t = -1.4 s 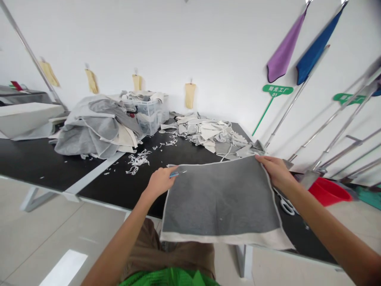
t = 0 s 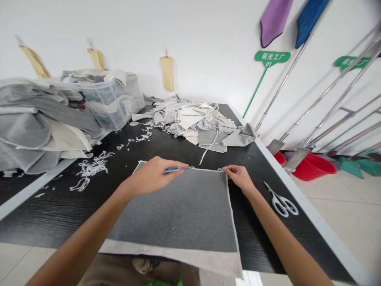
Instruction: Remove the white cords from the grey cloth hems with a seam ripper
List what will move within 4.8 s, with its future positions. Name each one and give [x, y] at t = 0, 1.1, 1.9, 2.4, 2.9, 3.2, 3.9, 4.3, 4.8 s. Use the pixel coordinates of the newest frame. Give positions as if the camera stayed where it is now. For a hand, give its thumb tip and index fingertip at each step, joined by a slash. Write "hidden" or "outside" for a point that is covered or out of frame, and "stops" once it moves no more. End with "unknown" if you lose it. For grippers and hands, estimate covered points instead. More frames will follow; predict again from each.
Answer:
blue-handled thread snips: [177, 169] [218, 168] [217, 166] [219, 166] [220, 166] [220, 166] [220, 168] [215, 164] [166, 184]
short white cord piece: [221, 169] [228, 163] stops
left hand: [182, 171]/[188, 167] [218, 169]/[219, 168] [223, 167]/[220, 166] [225, 168]/[221, 167] [226, 168]/[223, 167] [226, 168]/[223, 168] [225, 168]/[222, 170] [219, 165]/[214, 165] [169, 187]/[170, 182]
right hand: [222, 168]/[221, 170] [230, 166]/[228, 167] [229, 164]/[228, 165] [228, 163]/[227, 165] [228, 164]/[228, 165] [228, 163]/[228, 164] [228, 163]/[228, 164] [230, 164]/[229, 164] [227, 165]/[229, 165]

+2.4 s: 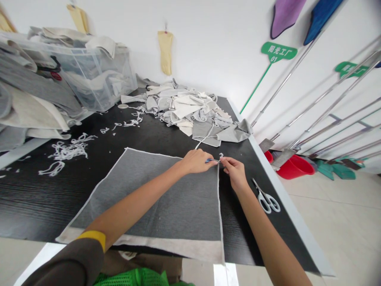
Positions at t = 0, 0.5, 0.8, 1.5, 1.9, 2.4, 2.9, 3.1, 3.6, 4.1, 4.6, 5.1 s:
blue-handled thread snips: [211, 160] [212, 160] [213, 160] [212, 162] [207, 157] [151, 175] [81, 208] [72, 213] [68, 214] [74, 212] [75, 212] [82, 208]
short white cord piece: [221, 156] [221, 156] [221, 156] [222, 156] [223, 156] [222, 157] [108, 127] [70, 132] [48, 140] [56, 146] hidden hidden
left hand: [218, 162]/[213, 161] [218, 163]/[215, 162] [218, 163]/[215, 163] [217, 163]/[214, 165] [211, 159]/[207, 159] [154, 179]/[157, 173] [78, 212]/[96, 201] [69, 215]/[90, 206] [68, 216]/[87, 213] [74, 218]/[90, 204] [75, 216]/[89, 209] [80, 213]/[94, 202]
right hand: [221, 158]/[220, 160] [221, 158]/[220, 159] [221, 158]/[220, 159] [221, 158]/[221, 159] [222, 158]/[221, 159] [220, 160]/[222, 159] [104, 130]/[113, 133] [73, 136]/[74, 139] [63, 139]/[51, 143] [66, 145]/[57, 150] [43, 124]/[50, 126] [180, 174]/[183, 166]

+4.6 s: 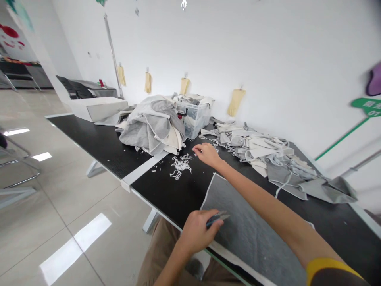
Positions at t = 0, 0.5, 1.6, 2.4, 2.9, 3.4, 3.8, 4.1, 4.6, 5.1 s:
blue-handled thread snips: [217, 218] [217, 216] [215, 217] [216, 219] [229, 229] outside outside outside outside outside
left hand: [222, 221]/[223, 219] [221, 220]/[220, 215] [221, 222]/[216, 214] [223, 224]/[217, 216] [241, 239]/[232, 226] outside outside outside outside outside
right hand: [195, 150]/[193, 151] [319, 224]/[312, 216] outside outside outside outside outside outside outside outside

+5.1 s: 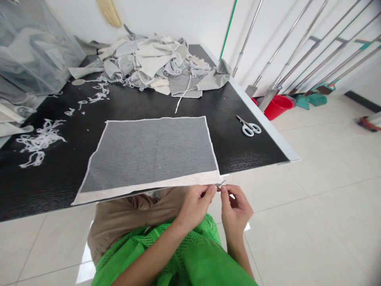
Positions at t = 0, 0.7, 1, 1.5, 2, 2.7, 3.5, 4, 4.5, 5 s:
blue-handled thread snips: [218, 186] [216, 187] [217, 187] [218, 186] [209, 198] [128, 235] [103, 237] [113, 236] [115, 237] [114, 247]
left hand: [216, 185]/[212, 202] [213, 186]/[214, 201] [214, 186]/[217, 199] [215, 186]/[219, 196] [205, 195]/[210, 203] [124, 232]/[142, 229] [93, 240]/[114, 229] [107, 238]/[123, 228] [108, 239]/[128, 231] [105, 252]/[127, 243]
right hand: [223, 189]/[222, 190] [222, 191]/[220, 193] [222, 192]/[221, 193] [223, 193]/[222, 194] [232, 202]/[232, 203] [45, 131]/[60, 134] outside/[13, 125] outside [50, 175]/[49, 181] [51, 210]/[53, 212]

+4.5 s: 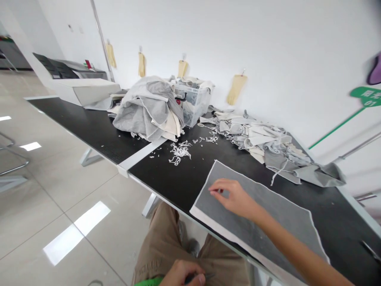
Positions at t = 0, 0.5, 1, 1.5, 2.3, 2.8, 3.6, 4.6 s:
grey cloth with white hem: [262, 218] [263, 224] [264, 225] [265, 225] [267, 225] [269, 226] [271, 227] [247, 216]
blue-handled thread snips: [199, 276] outside [196, 279] [178, 224] [202, 210] [207, 209] [207, 208] [174, 235]
left hand: [204, 276]/[204, 280] outside [199, 278]/[200, 285] [180, 230]/[183, 214] [198, 219]/[201, 203] [199, 218]/[205, 203] [200, 218]/[204, 204] [176, 239]/[180, 224]
right hand: [214, 192]/[208, 194] [190, 211]/[187, 212] [198, 212]/[191, 215] [202, 207]/[200, 210] [209, 207]/[207, 210] [211, 209]/[208, 211] [212, 210]/[208, 212] [217, 180]/[217, 183]

